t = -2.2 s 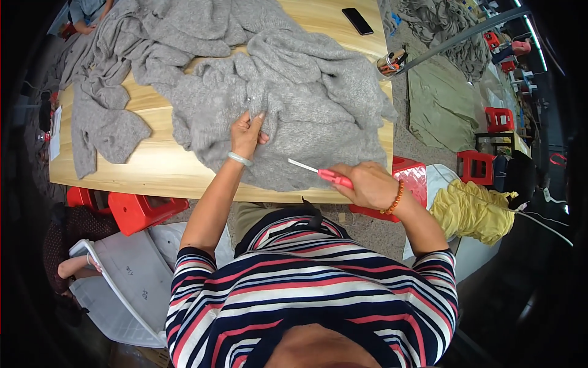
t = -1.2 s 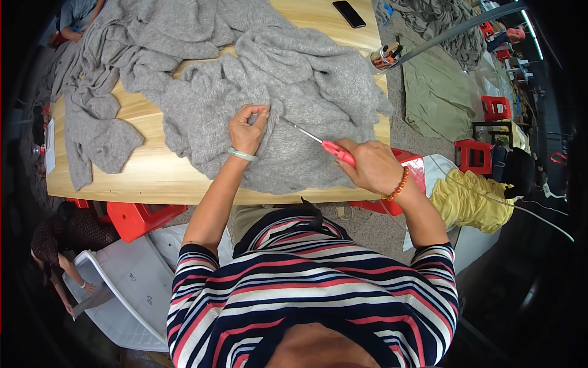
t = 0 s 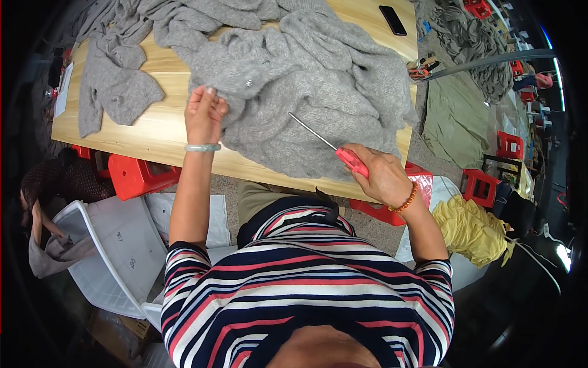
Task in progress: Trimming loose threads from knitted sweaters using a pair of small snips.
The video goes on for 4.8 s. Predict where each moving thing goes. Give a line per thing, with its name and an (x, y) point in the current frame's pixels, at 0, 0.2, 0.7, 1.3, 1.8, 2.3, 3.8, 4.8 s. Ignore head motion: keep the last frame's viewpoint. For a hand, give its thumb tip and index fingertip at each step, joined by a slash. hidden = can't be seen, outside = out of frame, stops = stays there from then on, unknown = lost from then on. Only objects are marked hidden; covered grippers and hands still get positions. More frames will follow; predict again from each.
red-handled trimming tool with metal shaft: (342, 154) (341, 154) (320, 152) (322, 150) (339, 102) (350, 94) (441, 147) (311, 174)
gray knitted sweater: (289, 109) (289, 107) (291, 107) (295, 101) (279, 105) (290, 105) (322, 110) (289, 116)
left hand: (214, 94)/(214, 87) (219, 94)/(207, 81) (243, 83)/(242, 85) (238, 73)/(251, 72) (168, 9)/(175, 9) (244, 110)/(230, 86) (209, 77)/(207, 55) (241, 138)/(245, 135)
right hand: (352, 170)/(348, 148) (351, 169)/(347, 148) (334, 165)/(330, 148) (336, 165)/(331, 144) (340, 128)/(341, 101) (346, 116)/(353, 90) (442, 169)/(444, 139) (323, 185)/(318, 167)

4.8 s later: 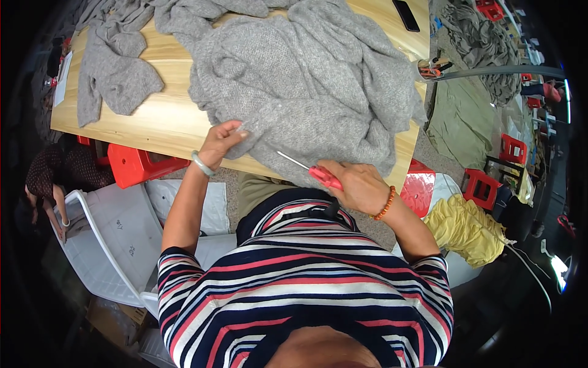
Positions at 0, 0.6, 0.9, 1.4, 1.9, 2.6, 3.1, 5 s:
red-handled trimming tool with metal shaft: (315, 172) (328, 166) (337, 161) (343, 169) (369, 187) (326, 183) (341, 147) hidden
gray knitted sweater: (294, 109) (297, 108) (296, 106) (300, 104) (298, 102) (291, 100) (290, 94) outside
left hand: (244, 131)/(248, 127) (270, 126)/(271, 117) (280, 119)/(280, 115) (279, 157)/(282, 152) (313, 134)/(314, 132) (247, 170)/(244, 156) (206, 57)/(208, 51) unknown
right hand: (327, 184)/(323, 165) (339, 181)/(335, 160) (347, 176)/(347, 158) (354, 185)/(352, 165) (374, 203)/(374, 186) (339, 191)/(334, 177) (347, 162)/(343, 142) unknown

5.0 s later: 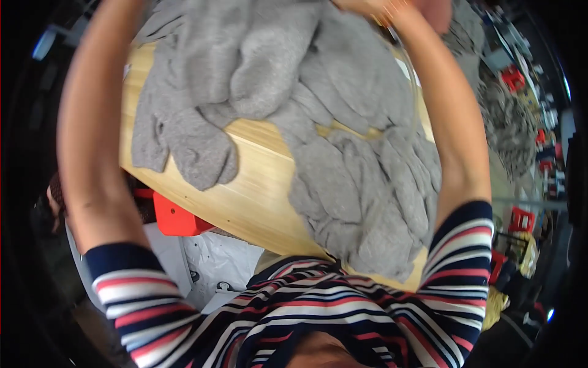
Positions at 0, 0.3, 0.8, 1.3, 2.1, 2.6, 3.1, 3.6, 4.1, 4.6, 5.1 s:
red-handled trimming tool with metal shaft: hidden (376, 101) (355, 141) (343, 158) (359, 195) (477, 232) (427, 261) (402, 286) (394, 281) stops
gray knitted sweater: (175, 115) (175, 115) (175, 125) (167, 143) (175, 172) (393, 234) (400, 233) (387, 222) stops
right hand: outside (379, 119)/(373, 95) (358, 158)/(353, 135) (347, 174)/(341, 150) (364, 211)/(360, 187) (464, 243)/(474, 228) (420, 271)/(432, 255) (406, 291)/(408, 277) (396, 289)/(397, 277) (400, 290)/(403, 278) (399, 292)/(401, 281)

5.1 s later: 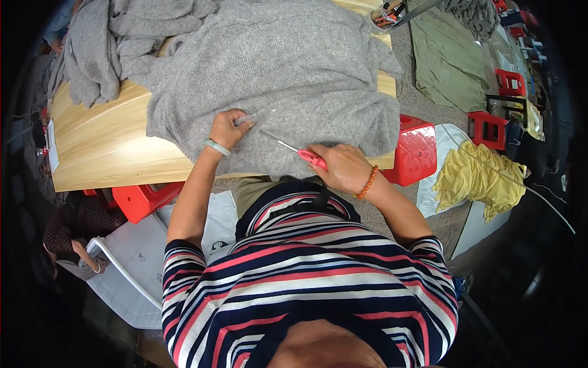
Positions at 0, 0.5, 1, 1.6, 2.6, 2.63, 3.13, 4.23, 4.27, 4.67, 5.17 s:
red-handled trimming tool with metal shaft: (305, 155) (327, 147) (335, 154) (367, 149) (238, 8) (237, 12) (416, 32) (426, 79) (416, 93) (293, 116) (280, 114)
gray knitted sweater: (274, 90) (277, 89) (283, 90) (264, 90) (252, 93) (250, 93) (257, 74) (274, 89) (275, 90) (274, 94) (269, 93)
left hand: (250, 125)/(247, 120) (276, 113)/(270, 107) (274, 116)/(274, 115) (292, 111)/(292, 110) (158, 128)/(152, 126) (152, 129)/(147, 127) (152, 130)/(146, 113) (171, 80)/(173, 66) (178, 83)/(180, 69) (197, 81)/(194, 70) (211, 84)/(205, 79)
right hand: (315, 166)/(313, 150) (333, 162)/(333, 144) (340, 168)/(340, 150) (367, 164)/(364, 145) (248, 20)/(241, 5) (251, 22)/(244, 7) (416, 55)/(408, 28) (432, 91)/(428, 71) (422, 108)/(417, 89) (300, 131)/(295, 109) (287, 128)/(285, 108)

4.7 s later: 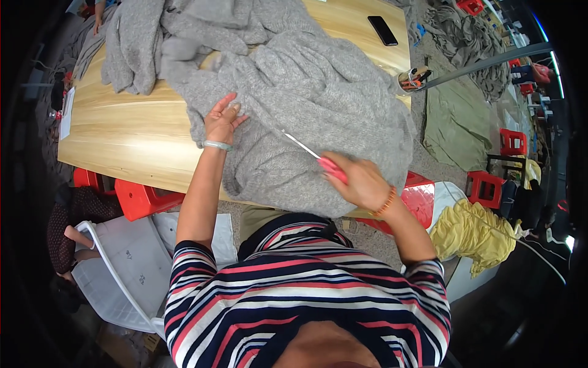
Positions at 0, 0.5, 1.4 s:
red-handled trimming tool with metal shaft: (324, 163) (312, 158) (321, 174)
left hand: (237, 106)/(235, 94) (250, 112)/(243, 106) (260, 122)/(257, 124)
right hand: (328, 178)/(327, 157) (317, 173)/(317, 154) (327, 188)/(325, 170)

